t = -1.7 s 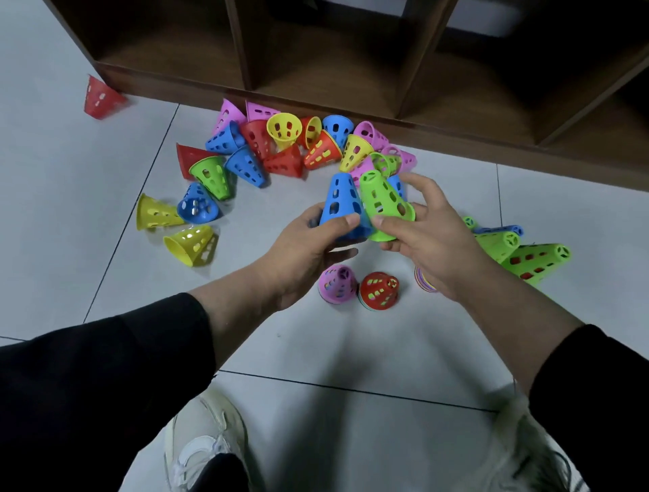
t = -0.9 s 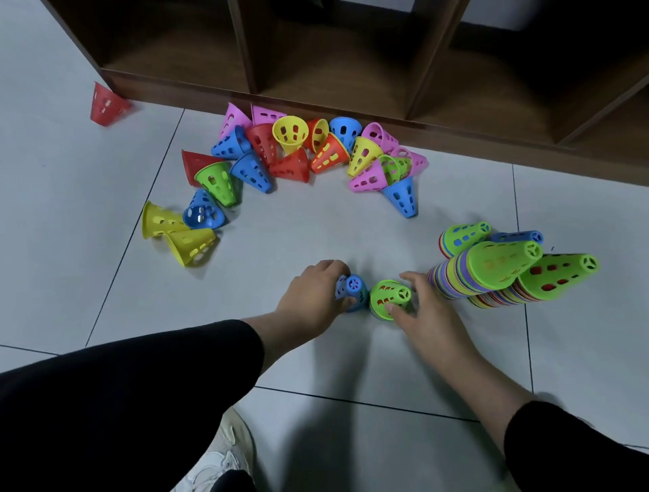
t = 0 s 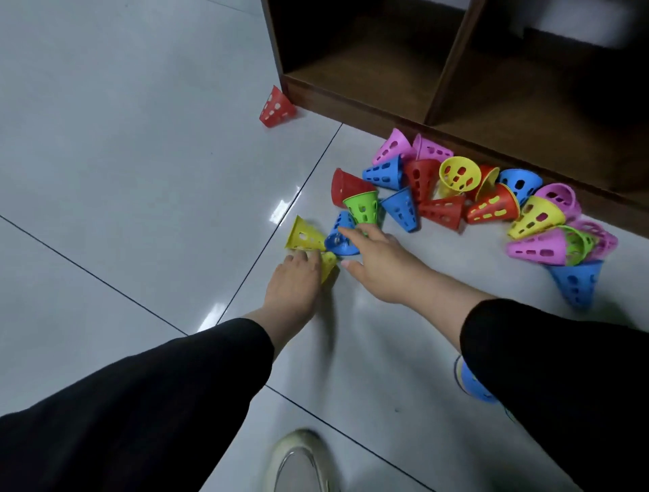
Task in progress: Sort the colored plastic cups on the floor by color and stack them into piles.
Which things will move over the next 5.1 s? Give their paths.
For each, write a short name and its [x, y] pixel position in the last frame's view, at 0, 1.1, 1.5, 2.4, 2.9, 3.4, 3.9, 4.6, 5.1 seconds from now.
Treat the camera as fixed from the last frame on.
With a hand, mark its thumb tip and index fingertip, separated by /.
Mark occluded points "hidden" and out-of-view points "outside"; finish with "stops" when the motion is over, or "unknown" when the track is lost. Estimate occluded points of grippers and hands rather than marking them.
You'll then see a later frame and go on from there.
yellow perforated cup: [326, 266] [518, 344] [509, 385] [488, 376] [488, 376] [488, 376] [488, 376] [488, 376] hidden
blue perforated cup: [342, 235] outside [582, 420] [536, 411] stops
yellow perforated cup: [305, 236] [305, 236] [305, 236] [305, 236] [310, 252] [330, 209] [474, 294] [502, 355] [485, 367]
green perforated cup: [363, 208] [363, 208] [363, 208] [363, 208] [360, 210] [368, 214] [573, 303] [631, 474] [533, 402]
left hand: [314, 282]/[314, 258] [559, 378]/[529, 324] [534, 428]/[524, 380] [300, 276]/[308, 236] [289, 245]/[300, 235] [344, 214]/[326, 200] [510, 318]/[484, 285] [558, 406]/[546, 364] [511, 398]/[510, 367]
right hand: [342, 257]/[342, 222] outside [570, 427]/[596, 401] [425, 279]/[427, 252] [359, 224]/[361, 181] [374, 221]/[382, 215] [586, 290]/[606, 262] outside/[622, 424] [563, 457]/[540, 365]

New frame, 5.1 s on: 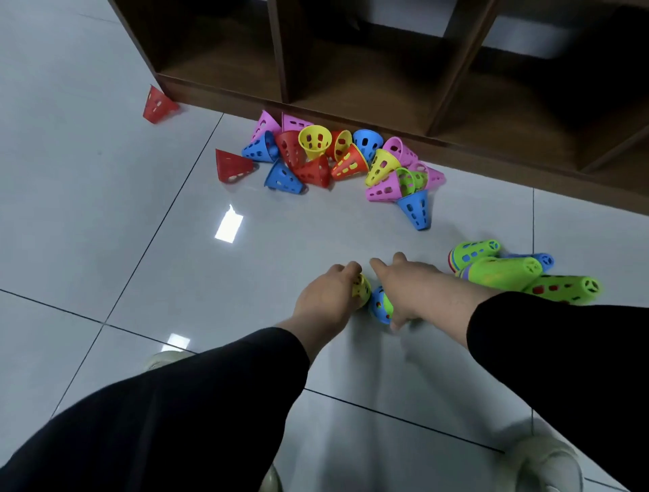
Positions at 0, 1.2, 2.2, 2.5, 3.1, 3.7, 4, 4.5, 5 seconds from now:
yellow perforated cup: [360, 290] [337, 240] [337, 240] hidden hidden hidden hidden hidden hidden
green perforated cup: [388, 303] [374, 241] [374, 241] [374, 241] hidden hidden hidden hidden hidden
blue perforated cup: [284, 179] [296, 192] [343, 197] [341, 217] [334, 223] [334, 223] [334, 223] hidden hidden
blue perforated cup: [415, 209] [413, 201] [388, 217] [376, 225] [378, 230] [378, 230] [378, 230] hidden hidden
red perforated cup: [233, 166] [233, 166] [233, 166] [233, 166] [233, 166] [256, 176] [308, 169] [338, 221] [336, 229]
pink perforated cup: [384, 189] [384, 189] [384, 189] [384, 189] [378, 193] [383, 193] [401, 155] [380, 234] [381, 238]
left hand: [358, 296]/[356, 274] [285, 188]/[297, 167] [348, 196]/[345, 176] [333, 216]/[336, 197] [244, 182]/[242, 150] [258, 181]/[250, 167] [315, 161]/[309, 149] [347, 218]/[340, 195] [319, 182]/[318, 150]
right hand: [397, 329]/[381, 269] [408, 209]/[419, 191] [383, 224]/[395, 178] [378, 229]/[386, 208] [386, 192]/[376, 170] [387, 197]/[382, 172] [381, 148]/[400, 127] [371, 208]/[387, 193] [423, 166]/[451, 183]

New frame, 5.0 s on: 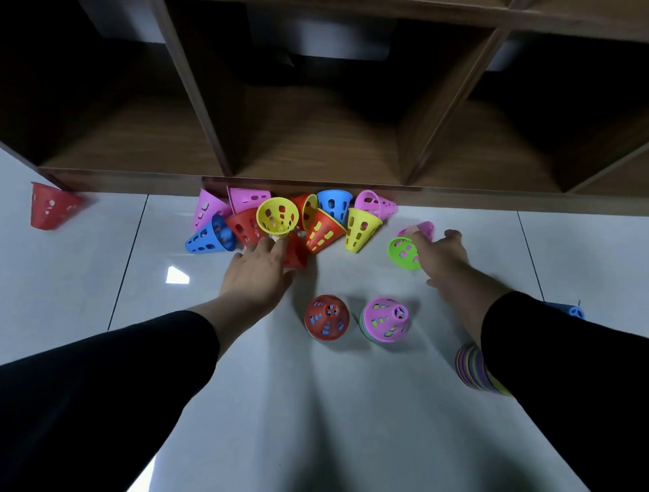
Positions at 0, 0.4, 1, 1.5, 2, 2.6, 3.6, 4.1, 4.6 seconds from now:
red perforated cup: [295, 253] [303, 254] [307, 286] [321, 320] [337, 319] [299, 335] [299, 335] [299, 335] hidden
nested pink and green cups: [411, 246] [407, 247] [419, 228] [397, 304] [387, 323] hidden hidden [383, 323] [383, 323]
red perforated cup: [53, 206] [53, 206] [53, 206] [53, 206] [53, 206] [53, 206] [90, 227] [186, 261] [327, 318]
blue perforated cup: [211, 236] [211, 236] [211, 236] [211, 236] [211, 236] [211, 236] [208, 243] [304, 239] [423, 323]
left hand: [295, 269]/[285, 230] [308, 259]/[299, 220] [322, 299]/[308, 251] [317, 335]/[335, 283] [347, 330]/[340, 289] [95, 260]/[73, 233] [83, 244]/[68, 225] [198, 281]/[173, 244] [314, 332]/[316, 290]
right hand: [413, 226]/[443, 234] [399, 226]/[414, 236] [398, 245]/[420, 212] [377, 328]/[404, 279] [376, 340]/[396, 300] [220, 276]/[220, 244] [211, 238]/[213, 227] [328, 210]/[302, 197] [421, 298]/[415, 295]

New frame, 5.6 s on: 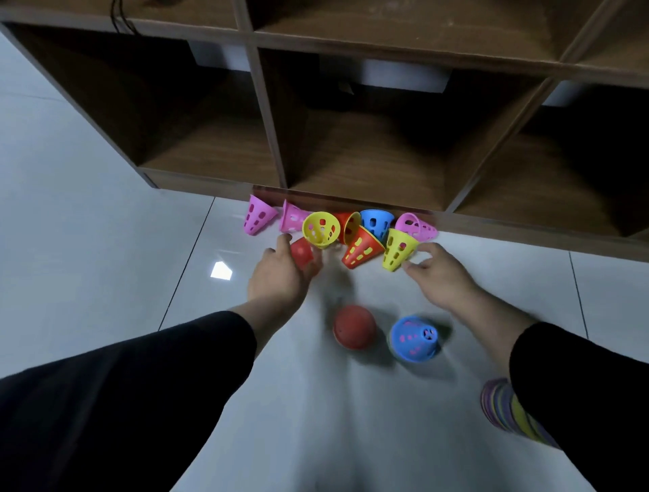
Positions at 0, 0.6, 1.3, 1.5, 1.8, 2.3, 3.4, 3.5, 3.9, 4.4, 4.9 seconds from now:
red perforated cup: [302, 253] [295, 273] [341, 304] [357, 328] [364, 331] [357, 329] [357, 329] [357, 329] hidden hidden hidden
yellow perforated cup: [399, 249] [396, 264] [441, 307] [430, 332] [412, 344] [412, 344] [412, 344] [412, 344] [412, 344] hidden hidden
nested red and yellow cups: [362, 248] [362, 248] [362, 248] [362, 248] [362, 248] [370, 250] [343, 303] [335, 323] [371, 328] [356, 326] [356, 326]
pink perforated cup: [416, 227] [416, 227] [416, 227] [416, 227] [416, 227] [407, 240] [455, 280] [458, 308] [414, 332] [415, 339] [415, 339]
blue perforated cup: [376, 222] [376, 222] [376, 222] [376, 222] [376, 222] [376, 222] [376, 222] [376, 222] [376, 222] [376, 222] [390, 244]
left hand: [316, 254]/[291, 241] [298, 250]/[281, 270] [348, 328]/[351, 274] [349, 340]/[358, 299] [383, 329]/[372, 283] [361, 259]/[368, 227] [345, 326]/[358, 265] [335, 348]/[359, 291] [371, 327]/[398, 290] [338, 270]/[335, 235] [323, 238]/[314, 231]
right hand: [403, 261]/[414, 248] [399, 248]/[415, 261] [434, 327]/[438, 288] [432, 357]/[427, 312] [391, 323]/[412, 297] [434, 254]/[407, 227] [449, 305]/[450, 256] [453, 341]/[447, 282] [421, 350]/[421, 312] [414, 278]/[418, 257] [394, 234]/[407, 235]

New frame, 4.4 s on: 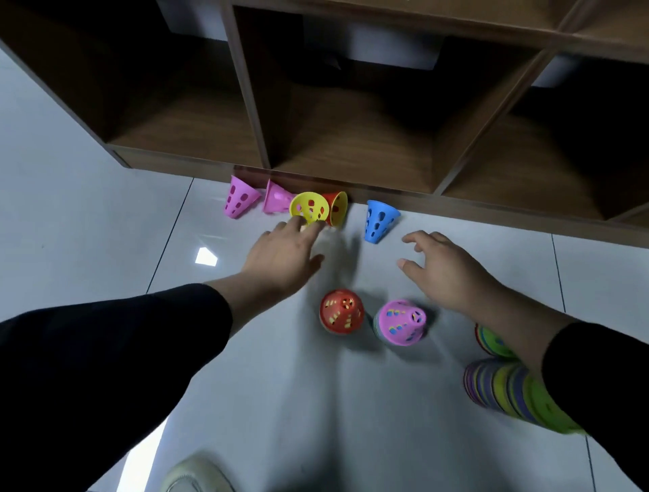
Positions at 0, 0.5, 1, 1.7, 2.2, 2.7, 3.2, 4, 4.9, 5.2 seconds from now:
yellow perforated cup: [309, 209] [305, 212] [315, 246] [344, 312] [344, 312] [344, 312] [344, 312] [344, 312] [344, 312] hidden
blue perforated cup: [379, 220] [377, 226] [434, 226] [404, 321] [404, 321] [404, 321] [404, 321] [404, 321] hidden hidden
nested red and yellow cups: [336, 208] [336, 208] [336, 208] [336, 208] [318, 207] [324, 223] [326, 210] [347, 188] [408, 319] [408, 322]
pink perforated cup: [240, 197] [240, 197] [240, 197] [240, 197] [245, 190] [246, 203] [261, 187] [275, 186] [320, 303] [351, 314]
pink perforated cup: [277, 198] [277, 198] [277, 198] [277, 198] [277, 198] [277, 198] [277, 198] [285, 196] [324, 311] [352, 318]
left hand: [324, 254]/[321, 218] [309, 221]/[299, 213] [336, 260]/[324, 218] [360, 302]/[347, 269] [256, 209]/[245, 177] [248, 203]/[233, 196] [274, 188]/[262, 199] [285, 188]/[275, 192] [335, 335]/[324, 289] [334, 317]/[368, 274]
right hand: [401, 262]/[405, 240] [381, 216]/[394, 218] [421, 215]/[435, 205] [381, 296]/[400, 264] [313, 227]/[327, 197] [336, 237]/[336, 206] [323, 230]/[337, 200] [331, 213]/[355, 193] [378, 348]/[416, 301] [386, 347]/[418, 309]

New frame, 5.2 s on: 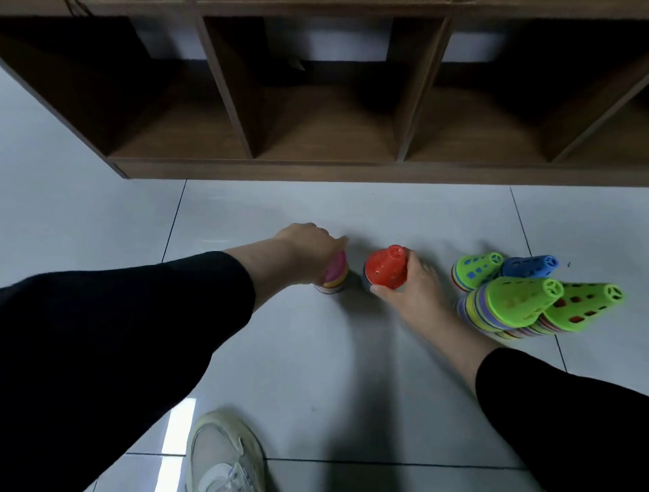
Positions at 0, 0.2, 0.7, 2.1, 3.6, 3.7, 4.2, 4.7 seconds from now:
pink perforated cup: [336, 266] [342, 267] [330, 264] [325, 264] [392, 253] [391, 255] [392, 257] [390, 249]
stack of mixed-color cups: [332, 282] [332, 282] [332, 282] [325, 284] [386, 276] [385, 277] [385, 279] [383, 273]
left hand: [320, 267]/[346, 228] [331, 259]/[358, 232] [344, 282]/[315, 240] [311, 239]/[326, 260] [366, 219]/[388, 245] [367, 223]/[383, 251] [374, 226]/[382, 246] [377, 227]/[387, 249]
right hand: [369, 289]/[394, 255] [371, 294]/[395, 258] [389, 285]/[407, 284] [335, 244]/[322, 269] [421, 240]/[394, 257] [420, 242]/[393, 256] [426, 248]/[401, 257] [415, 248]/[388, 252]

